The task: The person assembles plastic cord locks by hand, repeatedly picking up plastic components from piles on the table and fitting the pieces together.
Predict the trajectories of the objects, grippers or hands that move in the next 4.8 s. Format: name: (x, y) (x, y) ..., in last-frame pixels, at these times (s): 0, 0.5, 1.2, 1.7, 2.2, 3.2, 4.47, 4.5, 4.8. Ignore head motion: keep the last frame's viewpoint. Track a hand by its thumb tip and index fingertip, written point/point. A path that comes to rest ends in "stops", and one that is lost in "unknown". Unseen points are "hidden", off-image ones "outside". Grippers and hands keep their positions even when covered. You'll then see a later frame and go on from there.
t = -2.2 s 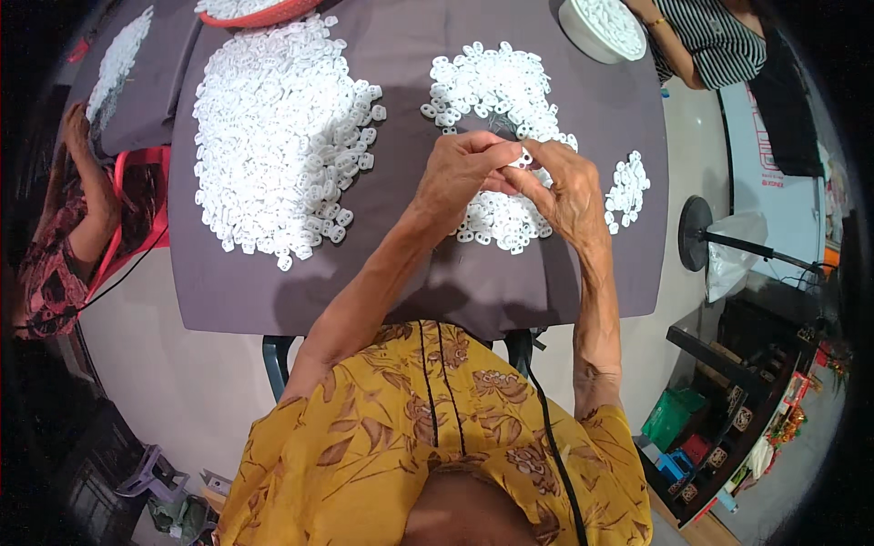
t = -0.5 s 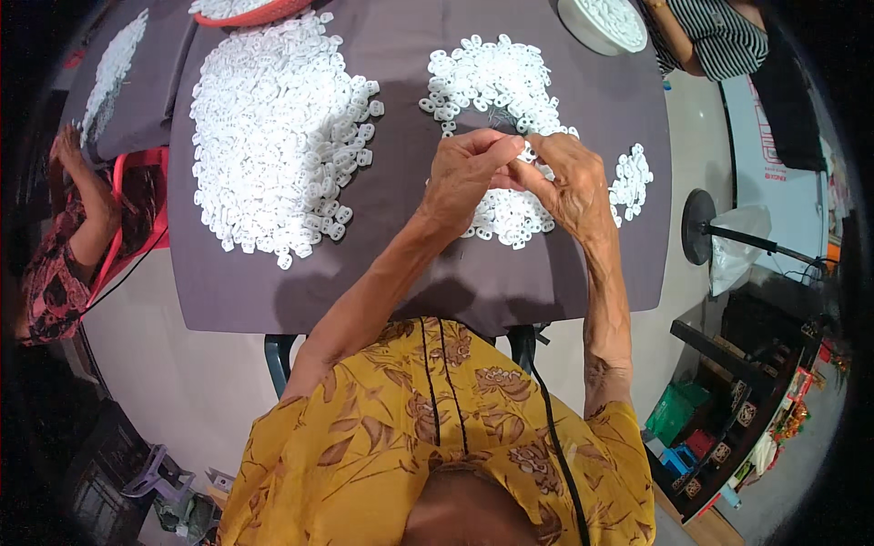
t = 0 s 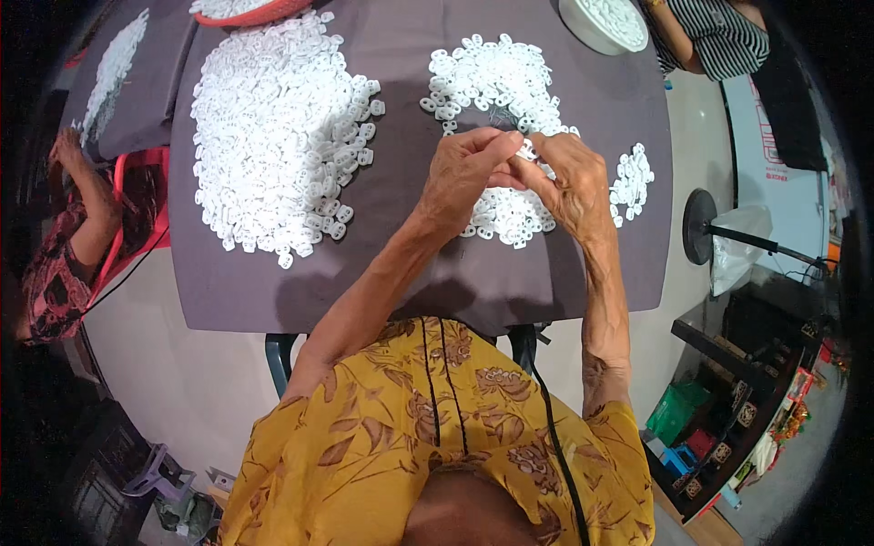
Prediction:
white plastic cord lock housing: (522, 152) (519, 149) (518, 145) (521, 161) (500, 141) (454, 103) (500, 120) (500, 120) (509, 126)
white plastic cord lock insert: (529, 149) (526, 145) (527, 143) (538, 147) (505, 138) hidden hidden hidden hidden
white plastic cord lock insert: hidden hidden hidden hidden hidden (502, 106) (536, 122) (539, 122) (532, 121)
left hand: (516, 141)/(526, 151) (515, 136)/(524, 149) (513, 137)/(522, 147) (515, 158)/(517, 159) (452, 104)/(457, 103) (457, 106)/(459, 107) (510, 123)/(510, 119) (510, 123)/(511, 119) (517, 131)/(518, 123)
right hand: (521, 163)/(533, 145) (520, 161)/(531, 143) (521, 160)/(527, 144) (543, 154)/(538, 151) (513, 138)/(516, 139) (510, 109)/(508, 103) (538, 130)/(541, 114) stops

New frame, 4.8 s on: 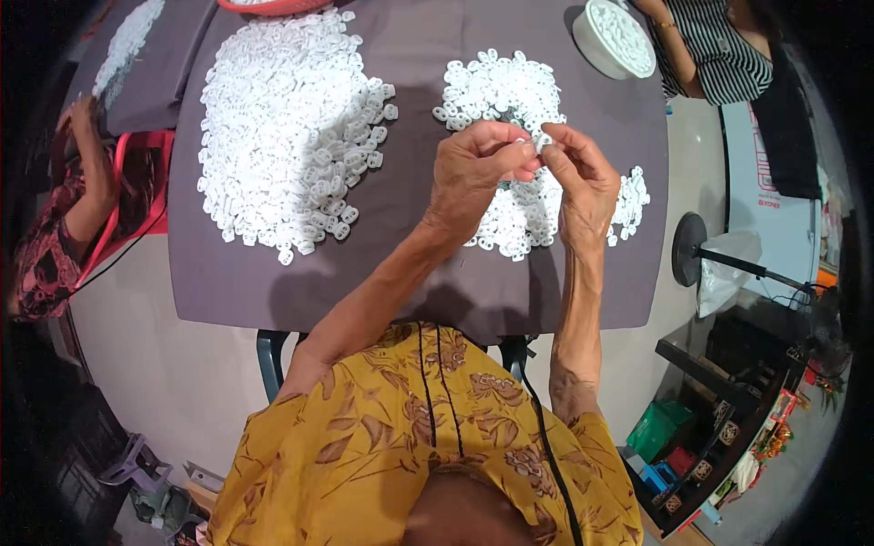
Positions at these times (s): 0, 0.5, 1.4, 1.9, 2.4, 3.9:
white plastic cord lock housing: (520, 142) (528, 148) (535, 153) (533, 156) (528, 158) (526, 170)
white plastic cord lock insert: (542, 139) (549, 140) (548, 148) (541, 153) (536, 153) (534, 165)
left hand: (528, 147)/(529, 140) (536, 157)/(539, 148) (535, 163)/(538, 155) (532, 163)/(533, 150) (525, 153)/(529, 156) (525, 154)/(530, 168)
right hand: (550, 148)/(549, 129) (560, 146)/(551, 126) (558, 151)/(549, 138) (551, 155)/(540, 143) (533, 168)/(540, 143) (524, 179)/(538, 155)

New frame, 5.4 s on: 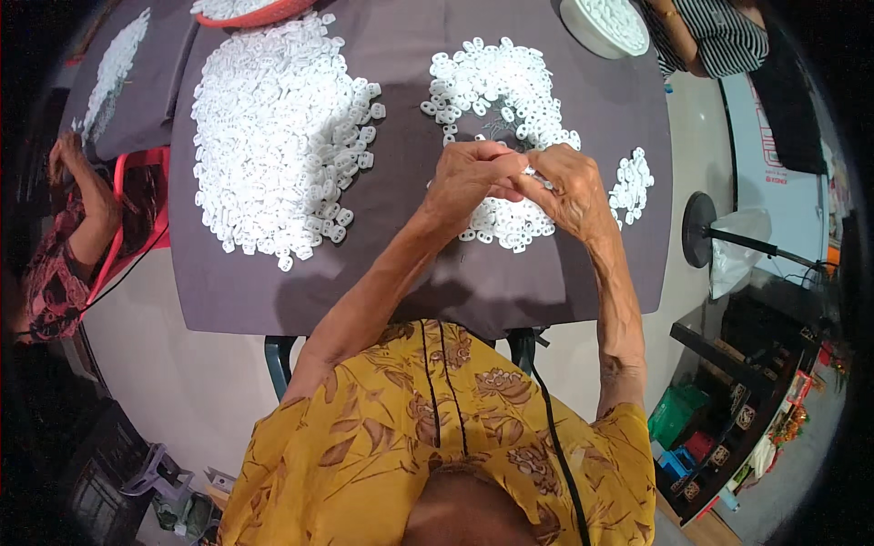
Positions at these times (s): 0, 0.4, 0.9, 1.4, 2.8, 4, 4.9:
white plastic cord lock housing: (526, 171) (521, 166) (519, 154) hidden (513, 138) (519, 140) (520, 143)
white plastic cord lock insert: (531, 169) (528, 165) (526, 149) (538, 137) hidden hidden hidden
white plastic cord lock insert: hidden hidden hidden hidden (547, 133) (538, 136) (529, 138)
left hand: (523, 160)/(524, 170) (518, 154)/(522, 164) (516, 151)/(520, 154) (498, 149)/(500, 152) (520, 146)/(520, 141) stops
right hand: (517, 178)/(532, 168) (514, 176)/(527, 165) (529, 161)/(528, 157) (540, 145)/(534, 147) (554, 139)/(548, 118) (543, 148)/(538, 124) (538, 151)/(530, 133)

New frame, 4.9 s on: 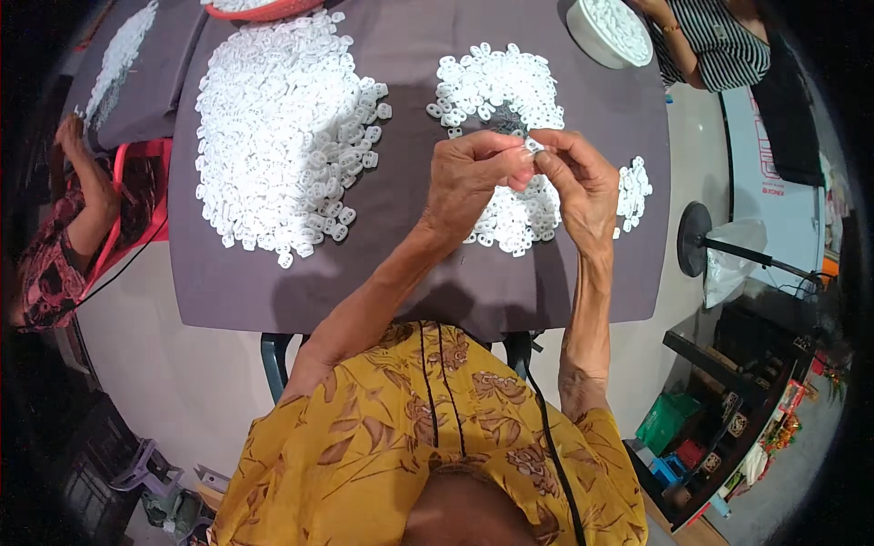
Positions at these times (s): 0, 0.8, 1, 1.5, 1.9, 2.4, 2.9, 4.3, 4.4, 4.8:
white plastic cord lock housing: (526, 149) (524, 162) (522, 163) (526, 166) (525, 167) (528, 170) (528, 170) (438, 97) stops
white plastic cord lock insert: (534, 145) (531, 158) (529, 160) (531, 165) (531, 165) (533, 170) (534, 170) (515, 173) (516, 183) hidden
left hand: (524, 153)/(529, 150) (518, 148)/(525, 160) (519, 146)/(526, 159) (524, 149)/(528, 163) (521, 150)/(527, 161) (525, 155)/(530, 166) (524, 154)/(529, 168) (443, 99)/(447, 93) stops
right hand: (543, 157)/(535, 140) (517, 171)/(529, 141) (517, 173)/(530, 145) (519, 174)/(531, 152) (519, 173)/(531, 153) (521, 178)/(533, 157) (520, 176)/(529, 158) (517, 176)/(520, 163) (514, 187)/(516, 172) (475, 169)/(464, 160)

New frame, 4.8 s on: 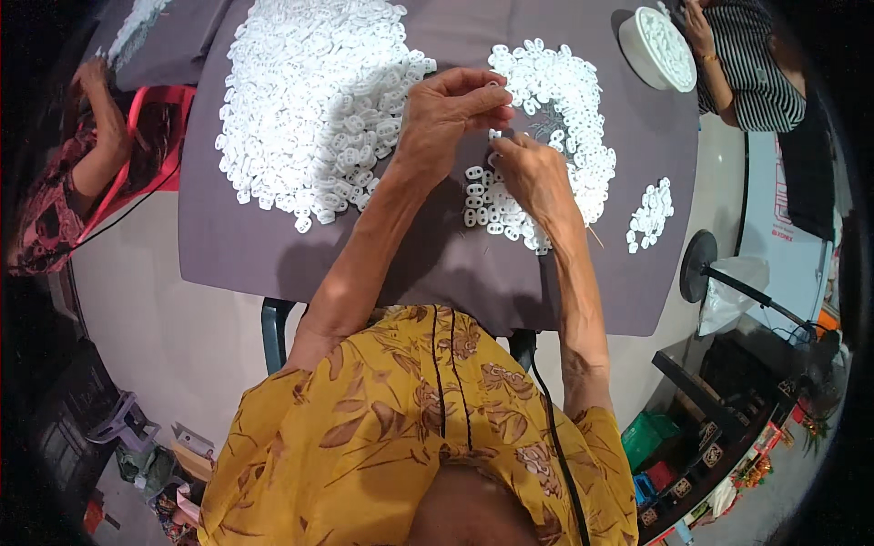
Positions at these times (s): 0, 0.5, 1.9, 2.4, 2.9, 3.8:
white plastic cord lock housing: (492, 85) (495, 88) (567, 141) (567, 140) (569, 144) (563, 155)
white plastic cord lock insert: hidden hidden (588, 142) (583, 138) (577, 141) (571, 153)
left hand: (499, 89)/(501, 84) (504, 93)/(505, 89) (573, 149)/(573, 145) (573, 146)/(575, 143) (569, 152)/(571, 140) (564, 136)/(564, 159)
right hand: (510, 161)/(501, 149) (518, 180)/(517, 172) (594, 152)/(596, 134) (591, 149)/(592, 133) (584, 152)/(583, 140) (562, 165)/(579, 142)

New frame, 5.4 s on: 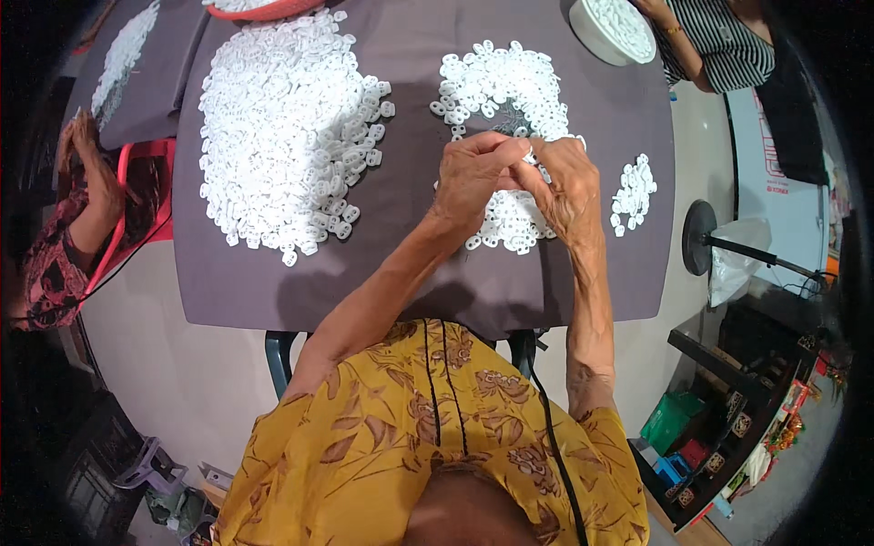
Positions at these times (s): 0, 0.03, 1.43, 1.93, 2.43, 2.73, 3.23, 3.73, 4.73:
white plastic cord lock housing: (527, 158) (527, 158) (291, 114) hidden hidden hidden hidden hidden hidden
white plastic cord lock insert: (533, 157) (533, 157) (294, 113) hidden hidden hidden hidden hidden hidden
white plastic cord lock housing: hidden hidden hidden (500, 138) (458, 119) (463, 120) (505, 131) (521, 123) (544, 141)
small metal spring: hidden hidden hidden hidden hidden (494, 131) (515, 136) (532, 129) (554, 140)
left hand: (525, 143)/(527, 154) (524, 143)/(527, 154) (289, 120)/(283, 113) (494, 139)/(497, 135) (450, 118)/(456, 116) (460, 122)/(465, 116) (509, 139)/(509, 128) (522, 133)/(525, 121) (539, 151)/(545, 136)
right hand: (517, 164)/(531, 146) (517, 164)/(532, 146) (499, 146)/(493, 132) (510, 135)/(505, 136) (483, 146)/(482, 142) (500, 143)/(502, 144) (525, 147)/(524, 143) (548, 133)/(542, 128) (564, 137)/(560, 138)

